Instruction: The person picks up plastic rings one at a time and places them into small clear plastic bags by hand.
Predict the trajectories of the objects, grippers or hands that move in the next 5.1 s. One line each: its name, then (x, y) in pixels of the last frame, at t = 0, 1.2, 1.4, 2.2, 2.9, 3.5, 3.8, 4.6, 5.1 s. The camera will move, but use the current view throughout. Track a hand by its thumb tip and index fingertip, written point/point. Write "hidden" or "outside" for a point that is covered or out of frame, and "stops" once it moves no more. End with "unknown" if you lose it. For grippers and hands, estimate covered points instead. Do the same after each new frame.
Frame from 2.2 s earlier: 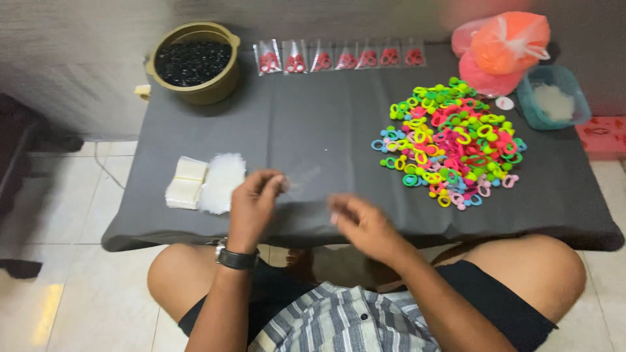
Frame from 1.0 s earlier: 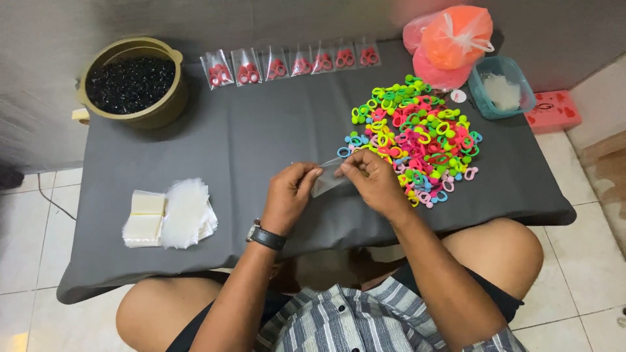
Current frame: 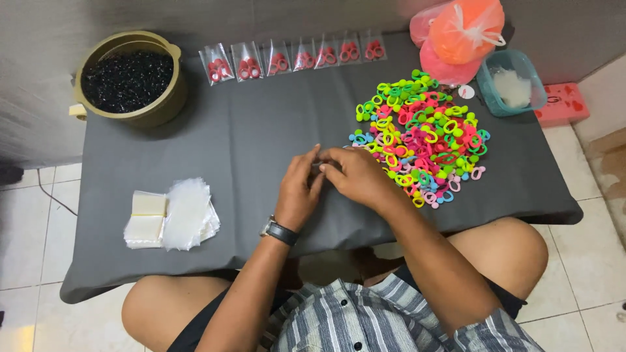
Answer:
small clear plastic bag: (317, 166) (296, 155) stops
neon yellow plastic ring: hidden (422, 133) (385, 147) hidden hidden hidden hidden hidden hidden
pink plastic ring: hidden hidden hidden hidden hidden (467, 118) (439, 129) hidden hidden
left hand: (322, 174)/(318, 146) (301, 159)/(284, 134) (302, 161)/(284, 135) stops
right hand: (322, 166)/(317, 159) (421, 132)/(420, 117) (427, 124)/(431, 110) (458, 143)/(460, 128) (472, 122)/(471, 112) (465, 129)/(463, 113) (448, 139)/(441, 114) (440, 117)/(438, 107) (442, 111)/(440, 102)

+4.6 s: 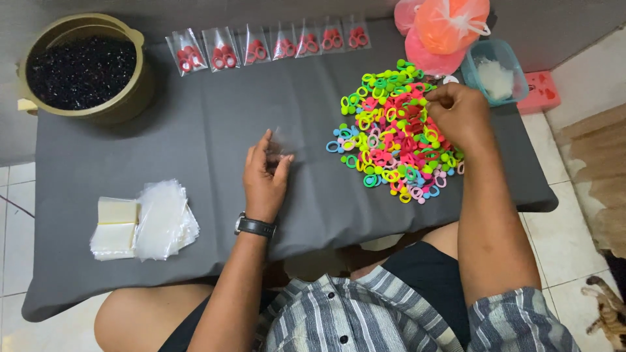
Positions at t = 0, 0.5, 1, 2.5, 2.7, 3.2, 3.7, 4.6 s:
small clear plastic bag: (280, 152) (281, 151) (284, 153) (290, 152) (292, 155) (283, 142) stops
red plastic ring: hidden hidden (404, 107) (282, 153) (285, 156) (273, 147) stops
left hand: (288, 158)/(268, 132) (290, 158)/(270, 132) (294, 158)/(274, 131) (289, 160)/(280, 140) (294, 163)/(287, 145) (281, 155)/(274, 140) stops
right hand: (428, 108)/(426, 98) (431, 102)/(428, 92) (407, 108)/(404, 95) (293, 152)/(286, 146) (297, 156)/(288, 151) (425, 128)/(430, 115) (442, 127)/(437, 117) (457, 137)/(454, 122)

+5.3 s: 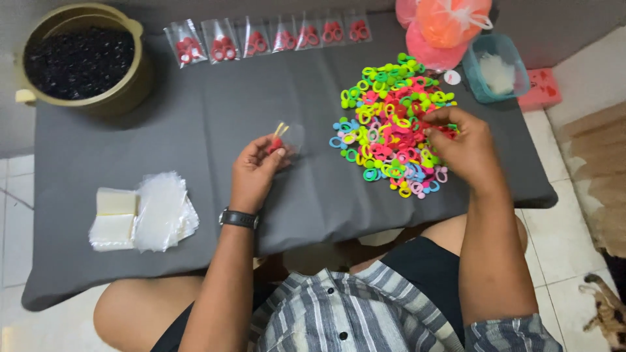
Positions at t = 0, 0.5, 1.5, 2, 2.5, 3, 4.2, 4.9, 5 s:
small clear plastic bag: (286, 140) (290, 148) (293, 150) (290, 145) (277, 101) (256, 48) (253, 41) stops
red plastic ring: (276, 145) (283, 152) (285, 156) (283, 151) (273, 108) (252, 57) (248, 49) stops
red plastic ring: (428, 124) (314, 129) (295, 156) (295, 152) (283, 106) (262, 55) (260, 48) stops
left hand: (283, 150)/(276, 135) (292, 158)/(286, 138) (293, 159)/(290, 141) (294, 159)/(286, 139) (279, 155)/(253, 126) (278, 157)/(270, 132) (279, 157)/(278, 137) (282, 156)/(280, 143) (285, 157)/(281, 148)
right hand: (424, 136)/(421, 122) (321, 130)/(316, 116) (305, 151)/(293, 126) (304, 137)/(299, 110) (292, 108)/(292, 106) (272, 53)/(276, 48) (253, 90)/(245, 74) (262, 119)/(258, 105) (267, 134)/(263, 117)

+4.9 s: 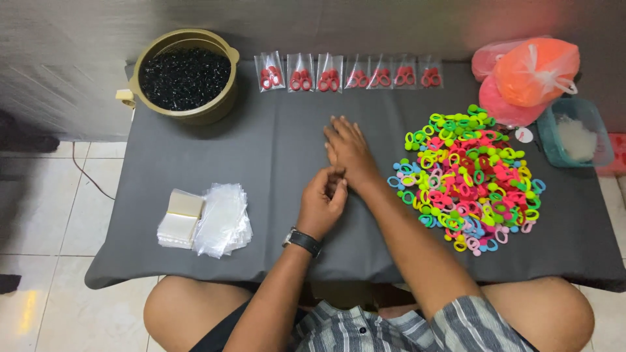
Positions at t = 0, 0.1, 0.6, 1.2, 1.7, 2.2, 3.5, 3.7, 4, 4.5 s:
small clear plastic bag: hidden hidden hidden (226, 206) (217, 201) (351, 216) (371, 179) stops
left hand: (343, 182)/(343, 170) (345, 183)/(343, 174) (261, 210)/(254, 194) (232, 219)/(230, 216) (207, 208)/(205, 203) (335, 209)/(337, 206) (363, 182)/(358, 163) (362, 184)/(362, 165) (358, 182)/(367, 170) (363, 188)/(370, 171)
right hand: (326, 143)/(325, 129) (329, 158)/(328, 141) (362, 236)/(359, 215) (367, 236)/(365, 220) (367, 236)/(365, 219) (378, 217)/(379, 200) (383, 183)/(386, 180) (376, 186)/(377, 176) (385, 182)/(385, 176) (378, 189)/(370, 176)

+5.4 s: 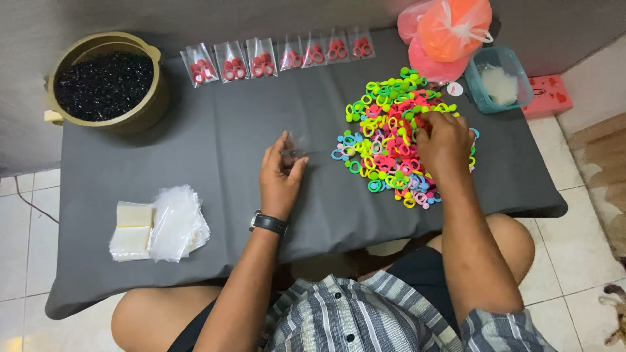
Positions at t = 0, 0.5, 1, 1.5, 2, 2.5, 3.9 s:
red plastic ring: hidden (327, 135) (297, 151) (293, 152) (291, 151) (289, 151) (275, 144)
left hand: (304, 160)/(285, 133) (309, 163)/(291, 134) (311, 164)/(290, 134) (305, 164)/(284, 135) (300, 163)/(287, 140) (296, 159)/(288, 140) (283, 149)/(278, 141)
right hand: (420, 134)/(423, 120) (333, 142)/(330, 127) (303, 144)/(300, 142) (303, 148)/(302, 139) (301, 152)/(298, 139) (299, 149)/(295, 139) (410, 143)/(404, 133)

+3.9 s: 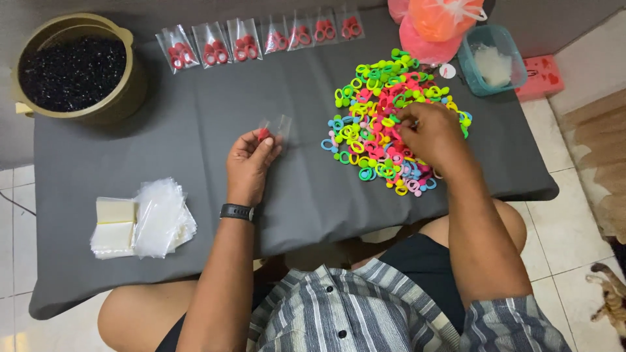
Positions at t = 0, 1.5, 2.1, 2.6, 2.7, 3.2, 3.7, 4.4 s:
pink plastic ring: hidden hidden hidden hidden hidden hidden (382, 120) (369, 114)
right hand: (403, 130)/(397, 119) (444, 113)/(443, 118) (373, 138)/(370, 114) (422, 125)/(416, 113) (425, 119)/(422, 110) (380, 108)/(381, 102) (392, 121)/(386, 114) (380, 112)/(376, 106)

